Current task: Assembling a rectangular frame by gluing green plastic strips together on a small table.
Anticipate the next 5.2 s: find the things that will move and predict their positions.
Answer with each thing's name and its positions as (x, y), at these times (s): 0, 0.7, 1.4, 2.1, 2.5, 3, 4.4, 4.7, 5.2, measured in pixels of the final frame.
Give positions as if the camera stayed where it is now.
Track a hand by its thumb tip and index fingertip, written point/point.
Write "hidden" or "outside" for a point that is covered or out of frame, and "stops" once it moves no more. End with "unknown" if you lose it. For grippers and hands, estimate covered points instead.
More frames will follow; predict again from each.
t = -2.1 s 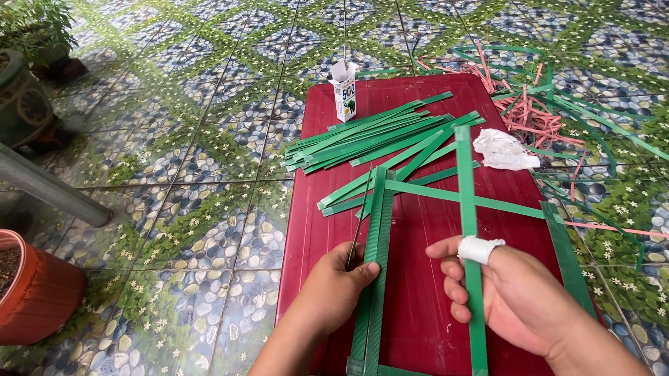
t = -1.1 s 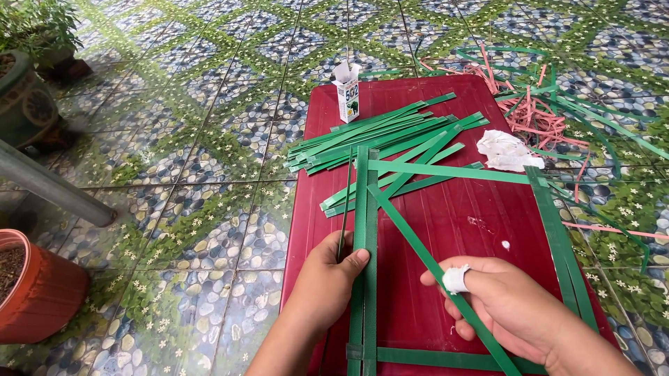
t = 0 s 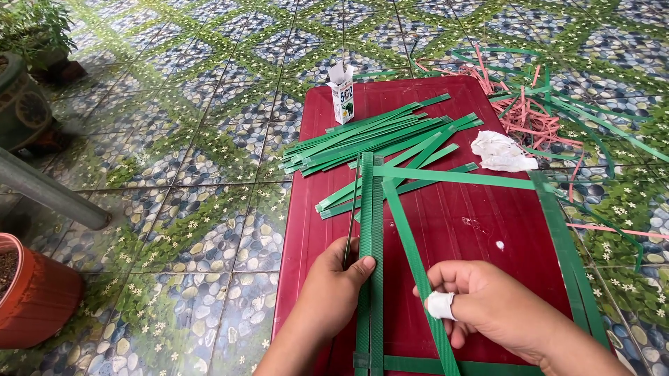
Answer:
green plastic strip frame: (468, 272) (477, 276) (475, 276) (484, 276) (495, 282) (492, 288) stops
light green plastic strip: (421, 280) (420, 272) (423, 264) (439, 246) (411, 264) (408, 270) stops
dark green plastic strip: (347, 249) (352, 251) (352, 253) (357, 251) (366, 256) stops
left hand: (370, 258)/(377, 255) (375, 262)/(375, 265) (375, 262)/(375, 266) (382, 264)/(380, 266) (392, 269)/(390, 270) (391, 270)/(393, 267) (402, 290)/(402, 263) stops
right hand: (425, 306)/(429, 308) (422, 285)/(406, 278) (424, 278)/(411, 269) (438, 265)/(426, 243) (415, 283)/(409, 258) (412, 286)/(406, 257) (416, 289)/(404, 258) (414, 289)/(402, 259) (411, 288)/(396, 277)

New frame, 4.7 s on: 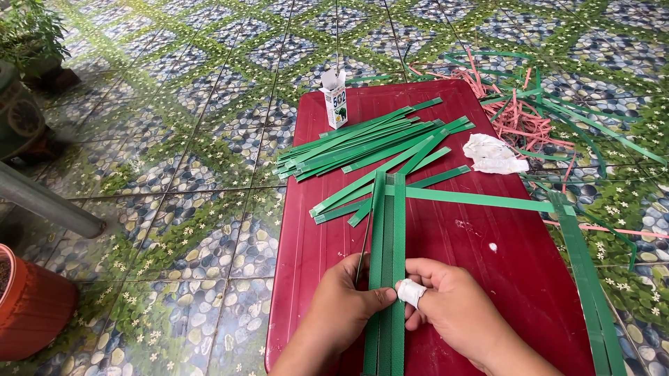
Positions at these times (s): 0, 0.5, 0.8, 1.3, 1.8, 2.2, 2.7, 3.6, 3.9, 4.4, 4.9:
dark green plastic strip: (361, 265) (360, 264) (360, 263) (359, 263) (359, 263) (359, 262) (359, 261) (361, 267) (359, 261) (357, 235) (524, 180)
left hand: (396, 294)/(392, 266) (398, 294)/(392, 267) (399, 293)/(393, 266) (398, 293)/(392, 267) (398, 294)/(392, 266) (397, 293)/(391, 267) (396, 293)/(390, 267) (394, 296)/(389, 267) (388, 298)/(380, 281) (389, 296)/(379, 276) (388, 296)/(386, 271)
right hand: (407, 292)/(395, 263) (404, 292)/(389, 280) (407, 293)/(389, 273) (405, 293)/(391, 267) (406, 294)/(390, 269) (402, 289)/(391, 267) (404, 287)/(395, 263) (385, 273)/(380, 269) (352, 260)/(366, 282) (357, 237)/(374, 257) (545, 194)/(543, 162)

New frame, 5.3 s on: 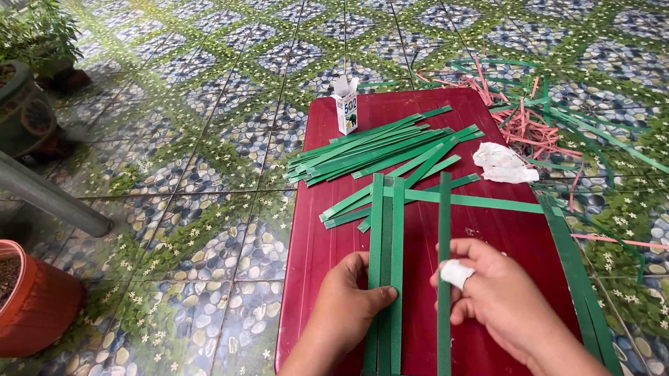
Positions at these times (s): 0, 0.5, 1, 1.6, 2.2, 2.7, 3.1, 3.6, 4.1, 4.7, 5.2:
green plastic strip frame: (475, 292) (477, 291) (482, 294) (486, 295) (487, 300) (488, 300) (486, 295) (489, 294) (487, 293) stops
dark green plastic strip: (444, 274) (431, 281) (422, 278) (415, 283) stops
left hand: (394, 291)/(392, 267) (395, 290)/(393, 265) (398, 293)/(394, 267) (399, 294)/(396, 266) (398, 290)/(396, 265) (401, 290)/(405, 271) (402, 288)/(404, 268) (410, 289)/(412, 279) stops
right hand: (442, 271)/(434, 256) (436, 296)/(426, 270) (427, 281)/(419, 254) (422, 279)/(412, 249) (425, 276)/(418, 245) (424, 275)/(415, 244) (419, 271)/(415, 244) (418, 269)/(414, 244) (417, 274)/(411, 244) (415, 273)/(410, 246) (420, 277)/(412, 247)

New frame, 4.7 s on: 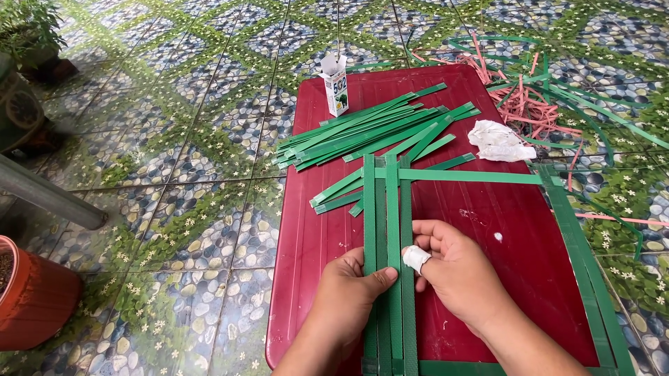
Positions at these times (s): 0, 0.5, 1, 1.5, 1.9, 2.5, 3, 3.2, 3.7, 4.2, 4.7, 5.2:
green plastic strip frame: (477, 273) (475, 275) (477, 275) (475, 274) (474, 277) (476, 275) (467, 282) stops
light green plastic strip: (394, 261) (395, 263) (395, 264) (392, 264) (393, 267) (394, 265) (389, 279) stops
dark green plastic strip: (408, 265) (407, 266) (408, 267) (406, 267) (407, 270) (406, 270) (406, 282) (410, 282) (407, 281) (403, 282) stops
left hand: (397, 270)/(400, 257) (396, 270)/(401, 258) (398, 272)/(403, 256) (396, 272)/(401, 257) (397, 272)/(401, 258) (394, 274)/(393, 268) (391, 283)/(352, 246) (384, 293)/(358, 247) (389, 318)/(371, 252) (390, 329)/(378, 257) (394, 334)/(378, 254) (398, 331)/(388, 260)
right hand: (406, 256)/(401, 228) (411, 259)/(403, 229) (413, 262)/(405, 228) (411, 263)/(402, 230) (413, 265)/(406, 230) (416, 268)/(406, 230) (419, 276)/(408, 227) (411, 273)/(411, 230) (418, 323)/(407, 267) (415, 330)/(403, 266) (416, 330)/(402, 266) (416, 331)/(399, 258)

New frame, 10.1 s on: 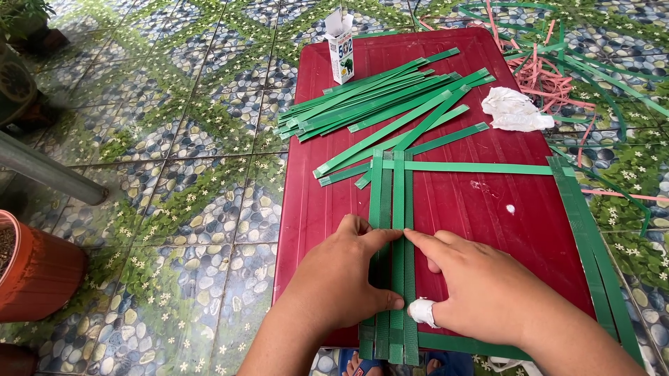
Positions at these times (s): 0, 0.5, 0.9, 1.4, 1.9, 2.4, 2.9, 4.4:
dark green plastic strip: (410, 256) (410, 256) (409, 256) (409, 256) (409, 256) (410, 256) (410, 255) (418, 245)
left hand: (401, 310)/(398, 232) (403, 305)/(399, 227) (398, 300)/(397, 226) (395, 299)/(395, 227) (395, 302)/(395, 227) (395, 297)/(393, 226) (396, 295)/(394, 222) (397, 282)/(376, 217)
right hand: (426, 308)/(407, 231) (419, 304)/(406, 225) (415, 303)/(402, 224) (414, 305)/(403, 225) (410, 312)/(403, 226) (412, 312)/(404, 226) (411, 309)/(403, 222) (428, 293)/(418, 218)

